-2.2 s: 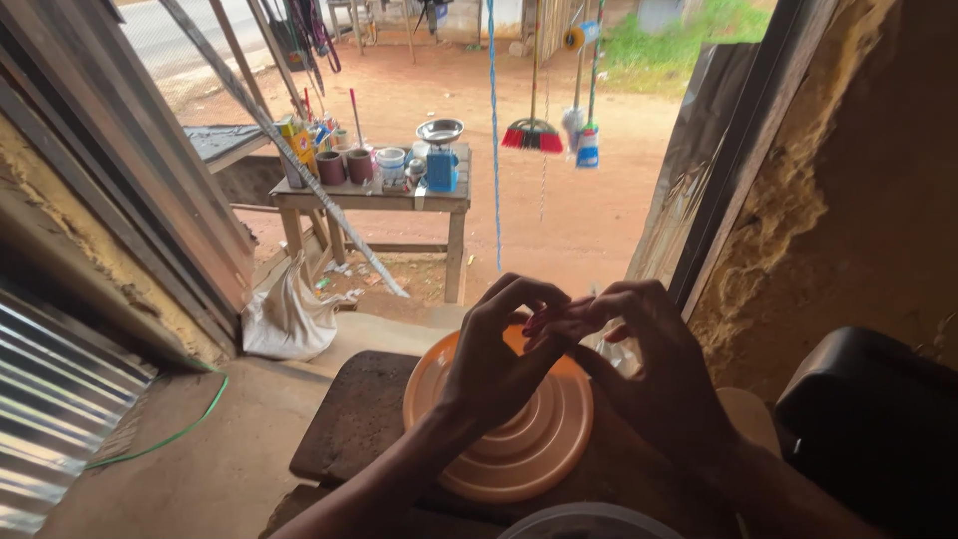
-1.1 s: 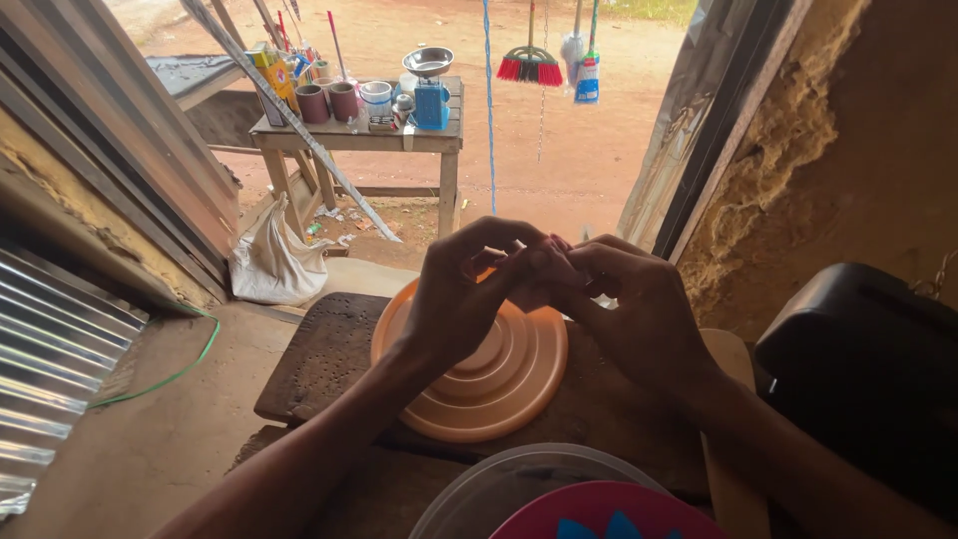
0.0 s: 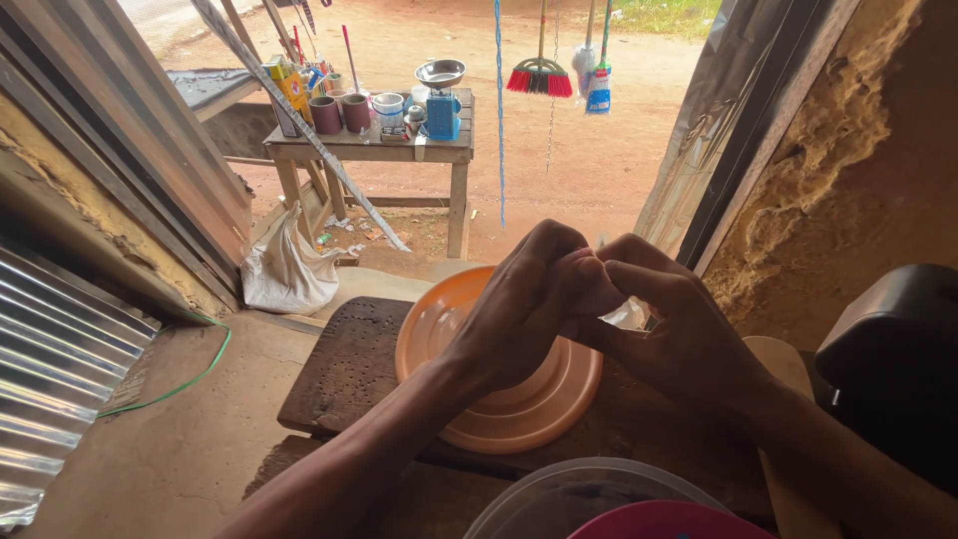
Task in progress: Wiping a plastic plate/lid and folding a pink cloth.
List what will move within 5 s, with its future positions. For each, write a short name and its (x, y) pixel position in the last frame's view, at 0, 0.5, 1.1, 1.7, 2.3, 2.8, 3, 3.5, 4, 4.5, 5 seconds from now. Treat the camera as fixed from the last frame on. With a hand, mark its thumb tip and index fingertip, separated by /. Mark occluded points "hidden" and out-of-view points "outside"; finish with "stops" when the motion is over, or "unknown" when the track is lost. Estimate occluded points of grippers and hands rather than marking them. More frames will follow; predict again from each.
pink cloth: (590, 284) (589, 297) (586, 312) (590, 315) (593, 307) (585, 302) (584, 304) (581, 277) (591, 280) (594, 281) (599, 285)
left hand: (585, 261)/(582, 265) (580, 267)/(580, 269) (577, 261)/(562, 297) (584, 268)/(576, 293) (583, 263)/(573, 284) (576, 257)/(570, 279) (575, 257)/(565, 282) (563, 246)/(548, 241) (570, 252)/(572, 228) (564, 252)/(563, 240) (571, 253)/(569, 246)
right hand: (564, 332)/(562, 288) (561, 340)/(563, 299) (557, 355)/(555, 308) (561, 361)/(558, 316) (565, 349)/(573, 308) (561, 340)/(565, 302) (557, 343)/(558, 295) (588, 301)/(607, 239) (594, 293)/(598, 249) (606, 296)/(597, 251) (604, 298)/(606, 254)

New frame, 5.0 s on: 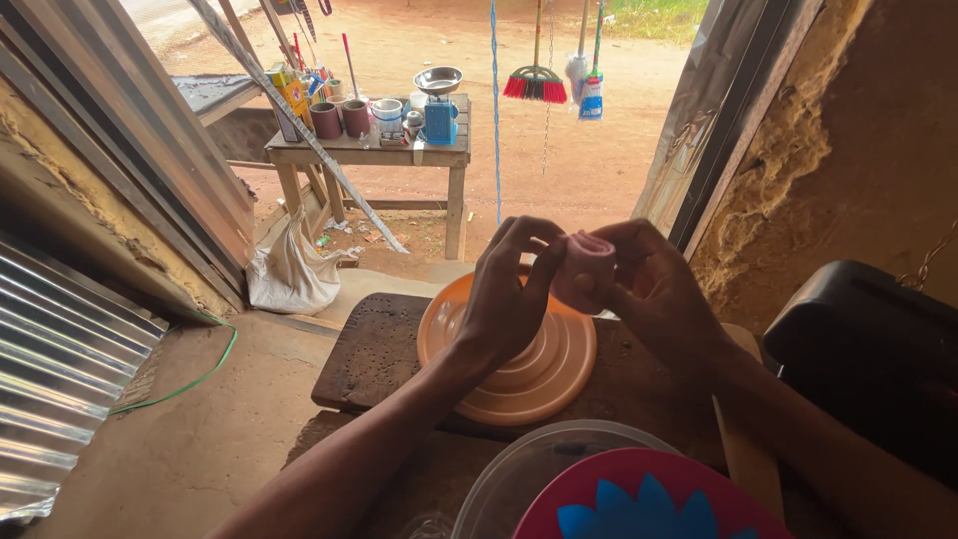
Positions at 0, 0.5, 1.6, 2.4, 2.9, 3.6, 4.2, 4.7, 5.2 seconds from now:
pink cloth: (584, 271) (569, 279) (592, 259) (578, 248) (586, 255) (592, 259) (578, 235) (584, 246) (587, 236)
left hand: (560, 243)/(558, 237) (562, 243)/(563, 236) (602, 273)/(599, 239) (564, 240)/(585, 219) (589, 259)/(590, 226) (586, 246)/(615, 229) (569, 257)/(563, 199) (619, 317)/(606, 312) (572, 243)/(590, 242)
right hand: (588, 282)/(591, 244) (595, 278)/(584, 247) (608, 273)/(600, 257) (591, 290)/(586, 254) (607, 267)/(588, 252) (618, 260)/(597, 256) (565, 323)/(567, 244) (574, 315)/(580, 258) (586, 290)/(572, 263)

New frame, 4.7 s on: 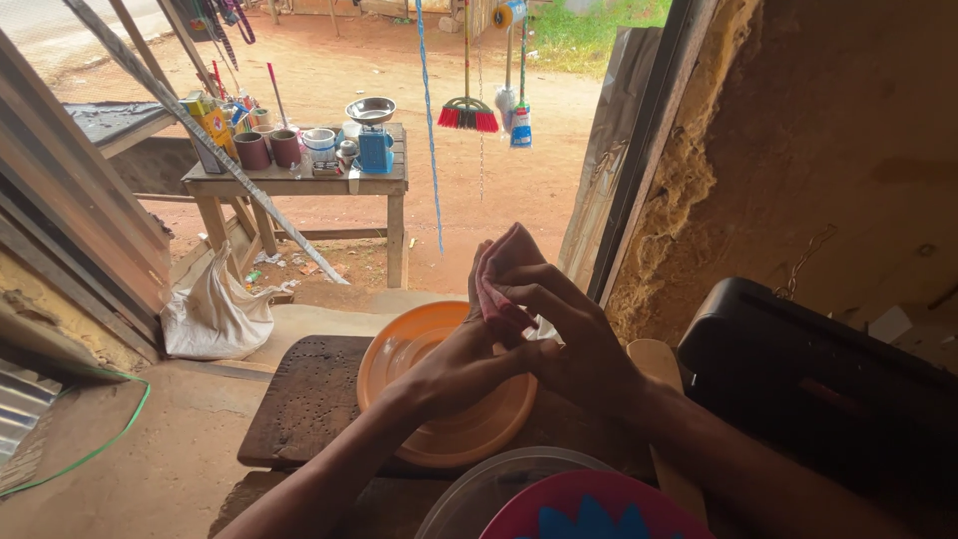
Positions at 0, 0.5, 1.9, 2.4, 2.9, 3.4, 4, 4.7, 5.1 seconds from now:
pink cloth: (506, 280) (508, 271) (502, 270) (497, 271) (497, 276) (510, 299) (499, 309) (519, 297) (524, 305)
left hand: (542, 347)/(534, 341) (493, 279)/(512, 275) (508, 302)/(505, 281) (492, 283)/(494, 281) (496, 290)/(497, 279) (493, 298)/(503, 278) (483, 296)/(492, 293) (506, 297)/(519, 289) (504, 297)/(515, 292)
right hand: (499, 349)/(501, 293) (510, 323)/(494, 298) (510, 302)/(508, 286) (516, 302)/(509, 282) (524, 303)/(517, 276) (524, 302)/(508, 270) (525, 319)/(500, 287) (525, 302)/(525, 299) (516, 315)/(516, 295)

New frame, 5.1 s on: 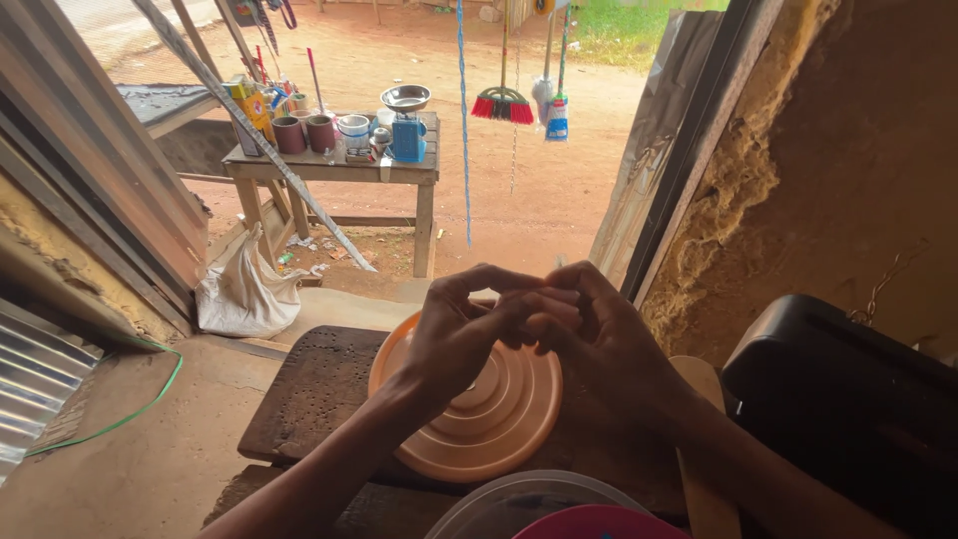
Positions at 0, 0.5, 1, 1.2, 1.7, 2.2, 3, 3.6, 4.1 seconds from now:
pink cloth: (548, 310) (540, 311) (571, 278) (547, 292) (547, 297) (562, 278) (573, 275) (551, 272) (578, 284)
round orange plastic lid: (465, 391) (477, 391) (513, 284) (541, 294) (544, 309) (543, 314) (503, 271) (493, 272) (474, 241)
left hand: (526, 301)/(538, 295) (487, 306)/(468, 306) (465, 262)/(463, 266) (511, 296)/(517, 276) (493, 296)/(510, 264) (490, 296)/(510, 261) (449, 246)/(470, 241) (434, 248)/(469, 246) (412, 244)/(430, 236)
right hand: (539, 320)/(540, 298) (528, 331)/(551, 304) (567, 293)/(567, 264) (553, 314)/(541, 289) (555, 312)/(543, 293) (557, 293)/(549, 277) (570, 285)/(559, 264) (552, 292)/(557, 271) (561, 298)/(575, 269)

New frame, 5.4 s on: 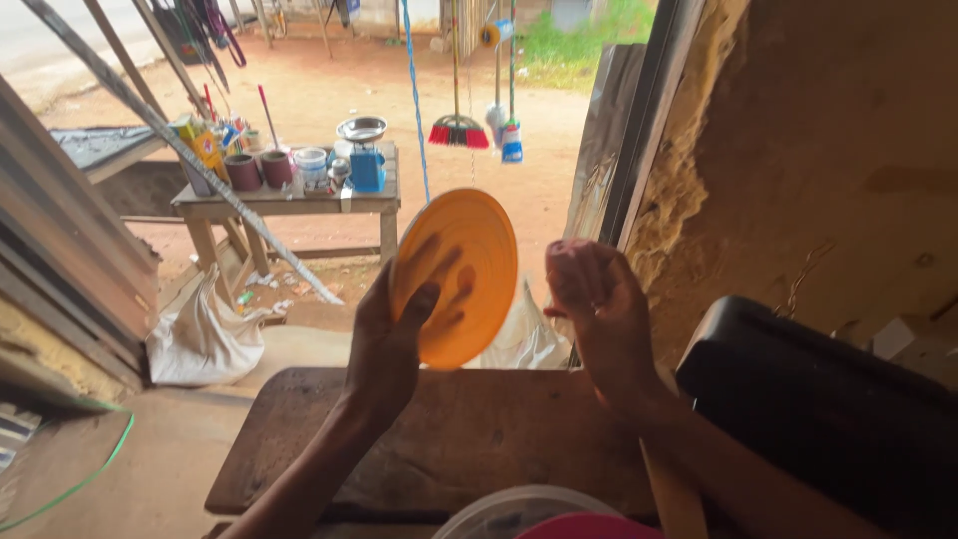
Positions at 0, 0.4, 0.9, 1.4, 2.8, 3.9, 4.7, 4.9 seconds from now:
pink cloth: (569, 269) (570, 267) (569, 264) (554, 270) (526, 291) (530, 285) (486, 354) (482, 347)
round orange plastic lid: (455, 279) (468, 305) (496, 302) (493, 299) (490, 300) (487, 305) (478, 263) (481, 260)
left hand: (433, 284)/(437, 244) (437, 297)/(445, 261) (482, 338)/(489, 297) (475, 343)/(480, 320) (459, 337)/(467, 308) (453, 340)/(469, 325) (468, 308)/(461, 277) (458, 305)/(465, 272)
right hand: (559, 270)/(566, 247) (556, 269)/(558, 249) (559, 279)/(565, 247) (549, 285)/(550, 255) (522, 309)/(523, 278) (521, 312)/(522, 296) (484, 360)/(493, 339) (477, 374)/(478, 341)

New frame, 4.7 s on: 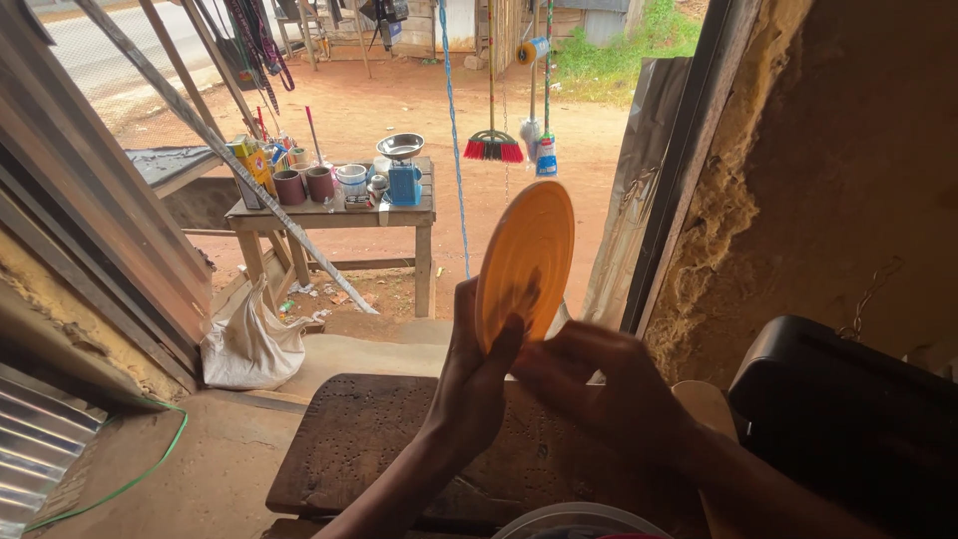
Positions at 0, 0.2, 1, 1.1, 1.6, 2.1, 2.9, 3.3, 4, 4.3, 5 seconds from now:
pink cloth: (534, 364) (533, 357) (602, 310) (603, 315) (581, 330) (590, 317) (564, 313) (573, 324) (562, 325) (566, 315) (569, 314)
round orange plastic lid: (525, 273) (528, 270) (441, 389) (443, 395) (454, 450) (441, 438) stops
left hand: (519, 317)/(511, 287) (510, 314)/(514, 282) (451, 476)/(508, 406) (448, 477)/(498, 422) (480, 409)/(491, 391) (558, 302)/(558, 296) (560, 312)/(560, 282) (560, 319)/(555, 274) (539, 299)/(559, 294) (557, 320)/(561, 299) (541, 299)/(546, 297)
right hand: (533, 370)/(540, 349) (528, 384)/(528, 351) (605, 301)/(607, 272) (601, 306)/(602, 278) (580, 325)/(577, 295) (580, 305)/(568, 292) (590, 304)/(577, 296) (587, 313)/(582, 299) (583, 317)/(581, 292) (588, 309)/(587, 296) (595, 303)/(587, 304)

